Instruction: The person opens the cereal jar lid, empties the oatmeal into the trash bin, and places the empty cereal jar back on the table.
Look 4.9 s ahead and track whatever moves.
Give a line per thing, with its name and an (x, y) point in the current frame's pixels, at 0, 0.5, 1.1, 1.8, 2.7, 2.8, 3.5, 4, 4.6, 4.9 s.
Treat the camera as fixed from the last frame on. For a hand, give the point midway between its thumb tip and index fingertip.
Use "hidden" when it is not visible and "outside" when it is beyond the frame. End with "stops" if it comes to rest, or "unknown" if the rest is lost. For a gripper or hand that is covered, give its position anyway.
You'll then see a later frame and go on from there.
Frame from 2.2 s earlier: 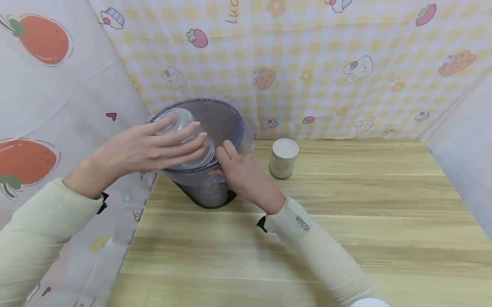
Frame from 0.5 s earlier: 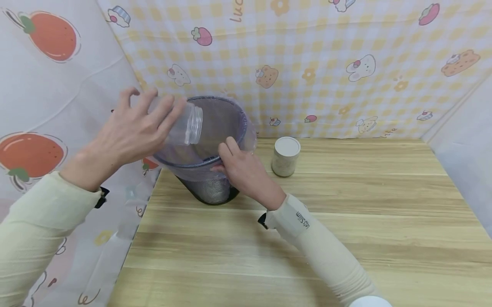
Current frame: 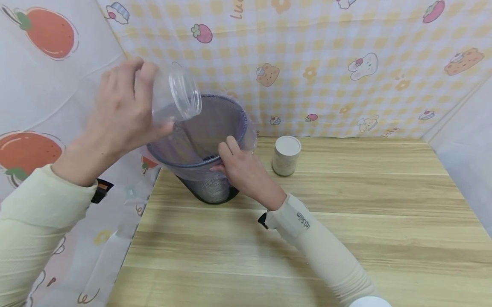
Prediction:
empty clear plastic jar: (165, 96) (168, 114) (169, 119) (171, 122) (142, 116) (133, 116) (121, 197) (154, 231) (174, 240) (171, 235)
left hand: (156, 94) (165, 114) (164, 124) (168, 113) (139, 111) (132, 114) (119, 196) (150, 233) (169, 242) (167, 237)
right hand: (216, 162) (216, 163) (216, 163) (215, 162) (215, 162) (215, 162) (214, 163) (214, 162) (221, 152) (228, 160)

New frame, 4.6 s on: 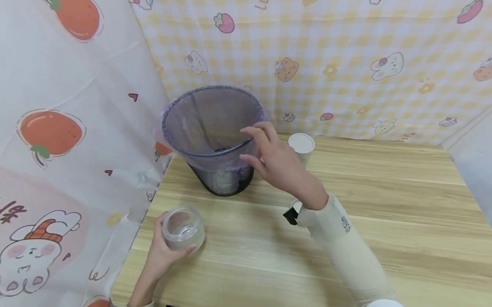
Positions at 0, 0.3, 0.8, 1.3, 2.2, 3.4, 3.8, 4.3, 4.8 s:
empty clear plastic jar: (184, 229) (181, 223) (178, 225) (177, 223) stops
clear jar with oatmeal: (300, 154) (300, 154) (300, 154) (300, 154) (287, 162) (254, 212) (243, 223) (240, 226) (240, 226)
white round jar lid: (301, 143) (301, 143) (301, 143) (301, 143) (292, 150) (254, 202) (243, 216) (237, 220) (237, 220)
left hand: (180, 230) (178, 225) (175, 225) (171, 227) (159, 223) (213, 217) (234, 220) (246, 222) (247, 221)
right hand: (238, 145) (245, 153) (284, 147) (299, 145) (289, 157) (251, 209) (240, 220) (235, 221) (233, 223)

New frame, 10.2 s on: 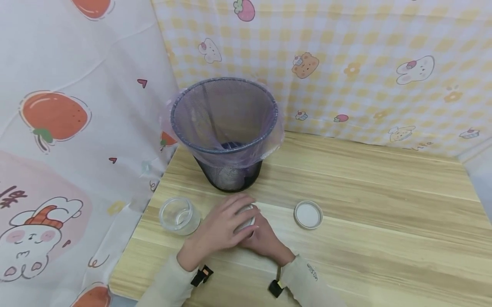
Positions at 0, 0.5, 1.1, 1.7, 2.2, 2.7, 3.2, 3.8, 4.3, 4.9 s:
white round jar lid: (243, 218) (243, 220) (242, 218) (241, 218) (241, 217) (241, 215) (241, 218) (240, 218) (241, 215) (229, 200)
left hand: (255, 220) (252, 218) (247, 207) (248, 230) (252, 226) (251, 215) (245, 228) (244, 227) (246, 217) (233, 196)

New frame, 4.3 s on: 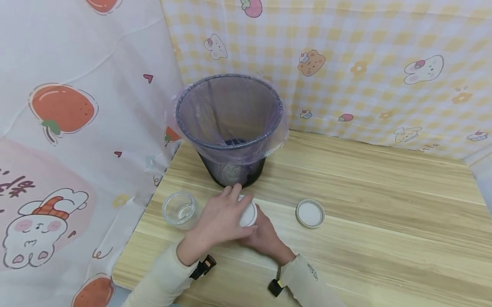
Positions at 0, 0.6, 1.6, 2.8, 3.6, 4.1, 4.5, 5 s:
clear jar with oatmeal: (245, 222) (242, 221) (254, 229) (266, 240) (265, 240) (264, 239) (264, 238) (261, 234)
white round jar lid: (244, 211) (232, 197) (234, 202) (267, 197) stops
left hand: (249, 214) (236, 193) (231, 199) (264, 199) (201, 158) (201, 145) stops
right hand: (237, 222) (236, 223) (247, 232) (259, 243) (258, 244) (257, 243) (257, 242) (253, 237)

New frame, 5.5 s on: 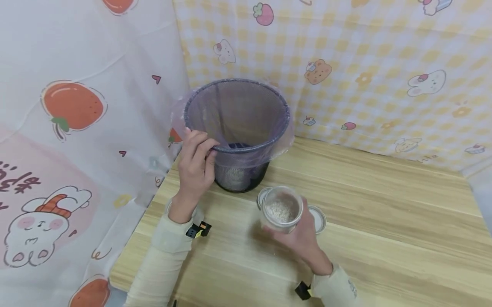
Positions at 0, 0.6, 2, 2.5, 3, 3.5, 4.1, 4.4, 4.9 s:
clear jar with oatmeal: (281, 211) (298, 147) (257, 104) (269, 103) (272, 110) (273, 109) (268, 112) (269, 113) (274, 113)
right hand: (273, 212) (289, 148) (257, 107) (272, 107) (279, 113) (280, 111) (275, 112) (275, 111) (280, 110)

